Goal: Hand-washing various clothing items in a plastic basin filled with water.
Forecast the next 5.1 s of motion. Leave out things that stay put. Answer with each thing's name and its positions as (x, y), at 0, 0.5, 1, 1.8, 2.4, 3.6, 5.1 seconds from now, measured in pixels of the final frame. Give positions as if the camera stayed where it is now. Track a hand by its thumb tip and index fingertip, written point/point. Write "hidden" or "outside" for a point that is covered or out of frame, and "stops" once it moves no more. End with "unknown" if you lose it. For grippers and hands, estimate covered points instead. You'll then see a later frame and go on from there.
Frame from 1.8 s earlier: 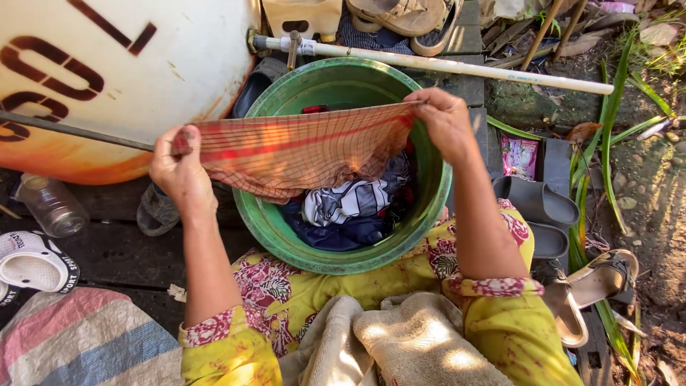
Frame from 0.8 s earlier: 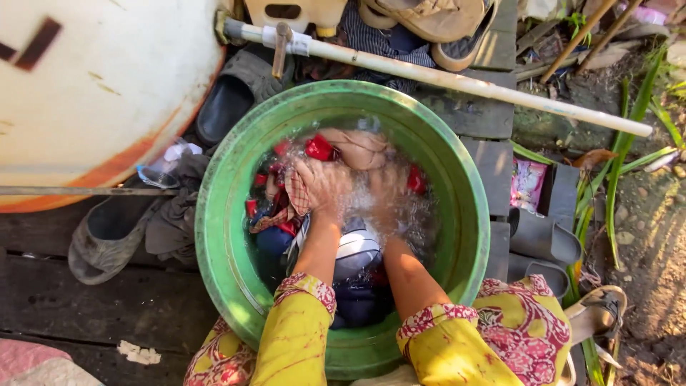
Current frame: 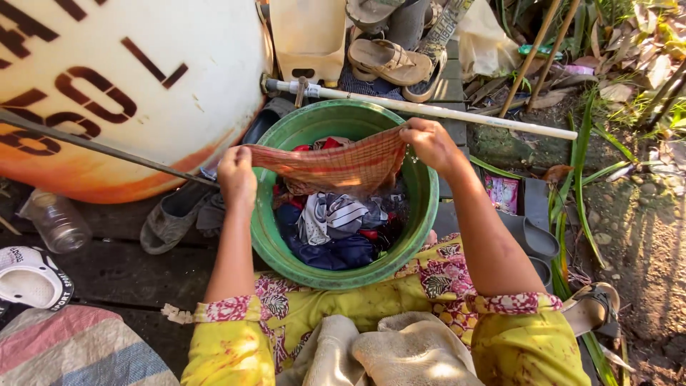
orange plaid cloth: (332, 166) (345, 173) (350, 169) (339, 186) (344, 178) (332, 189) (343, 189)
left hand: (246, 148)/(248, 148) (319, 196)/(318, 168) (321, 190)/(313, 182) (325, 218)/(321, 215) (324, 222)/(318, 217) (326, 220)/(317, 215) (326, 205)/(325, 200)
right hand: (404, 133)/(403, 138) (385, 180)/(380, 164) (384, 153)/(392, 147) (356, 178)/(355, 178) (333, 192)/(333, 191) (336, 195)/(336, 196) (364, 176)/(363, 174)

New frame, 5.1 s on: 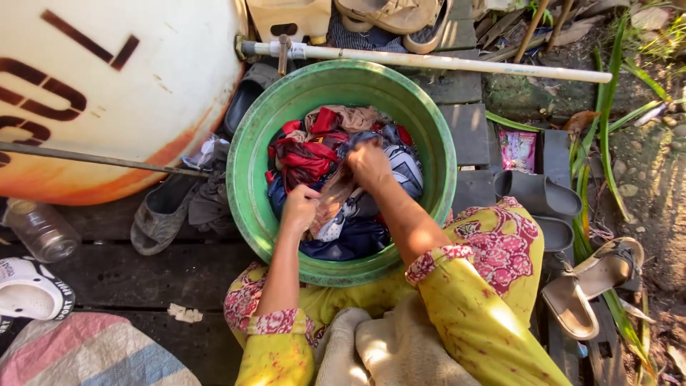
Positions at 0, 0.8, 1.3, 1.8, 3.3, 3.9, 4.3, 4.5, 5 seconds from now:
orange plaid cloth: (334, 195) (287, 141) stops
grey and white garment: (399, 172) (343, 173) (306, 180) (320, 172) (337, 181) (328, 185) stops
tan garment: (352, 118) (352, 118) (352, 118) (352, 118) (352, 118) (320, 131) (325, 152) (326, 153) (314, 133)
red and black jersey: (305, 153) (305, 153) (305, 153) (305, 153) (305, 153) (334, 131) (326, 171) (332, 164) (332, 164)
left hand: (319, 200)/(318, 195) (314, 141)/(316, 139) (273, 176)/(289, 170) (265, 178)/(278, 180) (309, 202)/(302, 203) (343, 183)/(339, 170) (358, 185)/(342, 207) (315, 134)/(313, 141) (291, 126)/(295, 131)
right hand: (358, 164)/(357, 162) (360, 148)/(366, 131) (316, 160)/(319, 149) (313, 187)/(309, 182) (375, 165)/(375, 152) (355, 108)/(354, 105) (354, 136)/(363, 121) (360, 148)/(363, 134) (373, 83)/(375, 89)

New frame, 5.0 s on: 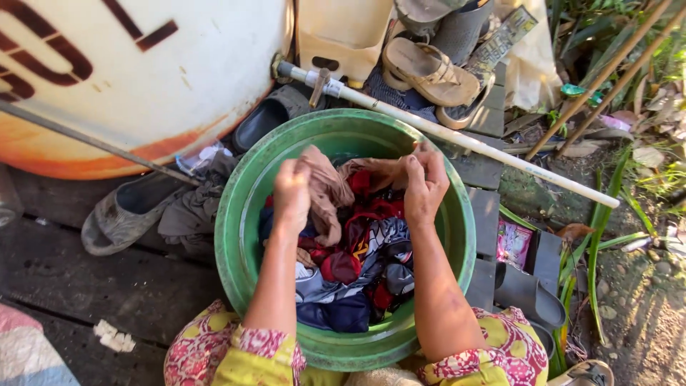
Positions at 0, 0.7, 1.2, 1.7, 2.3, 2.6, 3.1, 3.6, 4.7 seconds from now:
tan garment: (338, 188) (376, 187) (331, 187) (321, 206) (325, 207) (349, 196) (347, 188) (339, 194) (342, 203)
left hand: (310, 166)/(311, 171) (348, 199)/(357, 190) (304, 154)/(318, 158) (337, 173)/(356, 177) (341, 172)/(354, 176) (330, 211)/(338, 193) (296, 154)/(332, 158) (316, 162)/(314, 175) (338, 176)/(351, 179)
right hand: (413, 157)/(413, 162) (437, 147)/(429, 150) (355, 211)/(360, 185) (360, 170)/(352, 179) (364, 168)/(369, 171) (386, 190)/(385, 183) (377, 176)/(373, 161) (376, 176)/(381, 177) (352, 186)/(354, 184)

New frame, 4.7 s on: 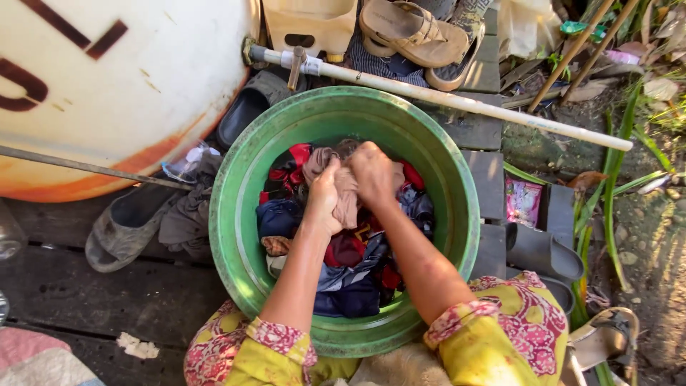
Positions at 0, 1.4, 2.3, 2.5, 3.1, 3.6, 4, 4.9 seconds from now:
tan garment: (341, 184) (322, 163) (338, 174) (336, 175) (353, 205) (338, 180) (320, 170) (322, 157)
left hand: (332, 157)/(346, 158) (276, 143)/(292, 143) (321, 167)/(291, 151) (317, 190)/(304, 173) (331, 156)/(344, 169) (329, 204)/(307, 174) (282, 149)/(287, 147) (317, 189)/(313, 172)
right hand: (348, 165)/(350, 162) (352, 164)/(351, 155) (374, 135)/(390, 121) (354, 173)/(354, 148) (351, 140)/(356, 145) (347, 139)/(352, 138) (360, 172)/(357, 151) (353, 155)/(359, 148)

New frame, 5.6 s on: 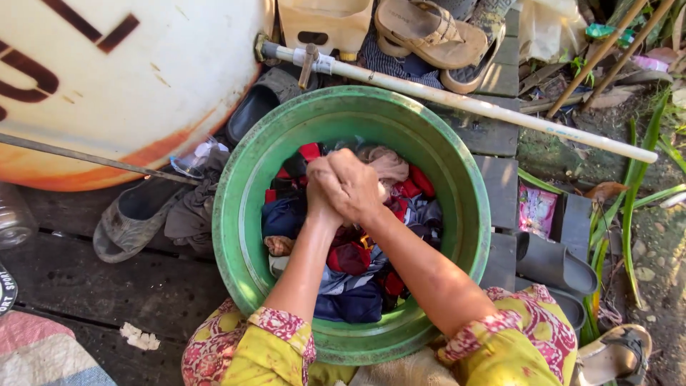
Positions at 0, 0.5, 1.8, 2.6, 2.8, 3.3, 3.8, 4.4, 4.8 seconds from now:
tan garment: (370, 177) (344, 173) (340, 197) (344, 165) (413, 165) stops
dark olive cloth: hidden hidden hidden (341, 191) (348, 174) (340, 166) (345, 188) (321, 176) (332, 178)
left hand: (314, 153)/(335, 162) (314, 164)/(295, 143) (319, 188)/(313, 197) (338, 196)/(333, 185) (337, 172)/(341, 167) (283, 143)/(310, 148) (332, 157)/(343, 155) (260, 149)/(282, 151) (288, 157)/(309, 152)
right hand: (327, 168)/(325, 162) (395, 167)/(389, 149) (360, 169)/(367, 167) (370, 155)/(360, 150) (372, 139)/(363, 139) (378, 116)/(366, 127) (352, 138)/(351, 142) (342, 203)/(353, 145) (359, 157)/(346, 134)

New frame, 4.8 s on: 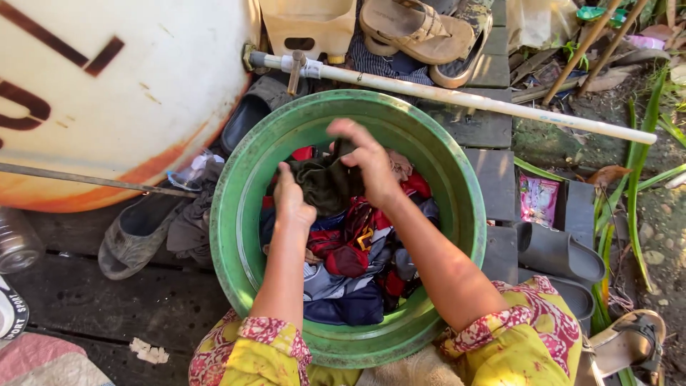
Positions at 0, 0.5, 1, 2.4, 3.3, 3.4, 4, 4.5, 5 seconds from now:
dark olive cloth: (325, 180) (326, 170) (328, 167) (348, 154) stops
red and black jersey: (354, 234) (354, 234) (348, 225) (345, 198) (335, 177) (338, 175) (349, 171) (408, 212) (367, 249)
left hand: (281, 163)/(303, 156) (301, 152)/(302, 158) (316, 189)/(296, 186) (324, 163)/(328, 183) (331, 178)/(296, 133) (342, 200)/(303, 143) (353, 194)/(346, 171) (318, 146)/(320, 123) (324, 228)/(305, 208)
right hand: (348, 158)/(332, 136) (346, 123)/(353, 122) (348, 177)/(328, 155) (364, 131)/(378, 142) (347, 169)/(352, 151) (350, 162)/(353, 145) (361, 158)/(370, 146) (445, 122)/(454, 115) (386, 216)/(371, 208)

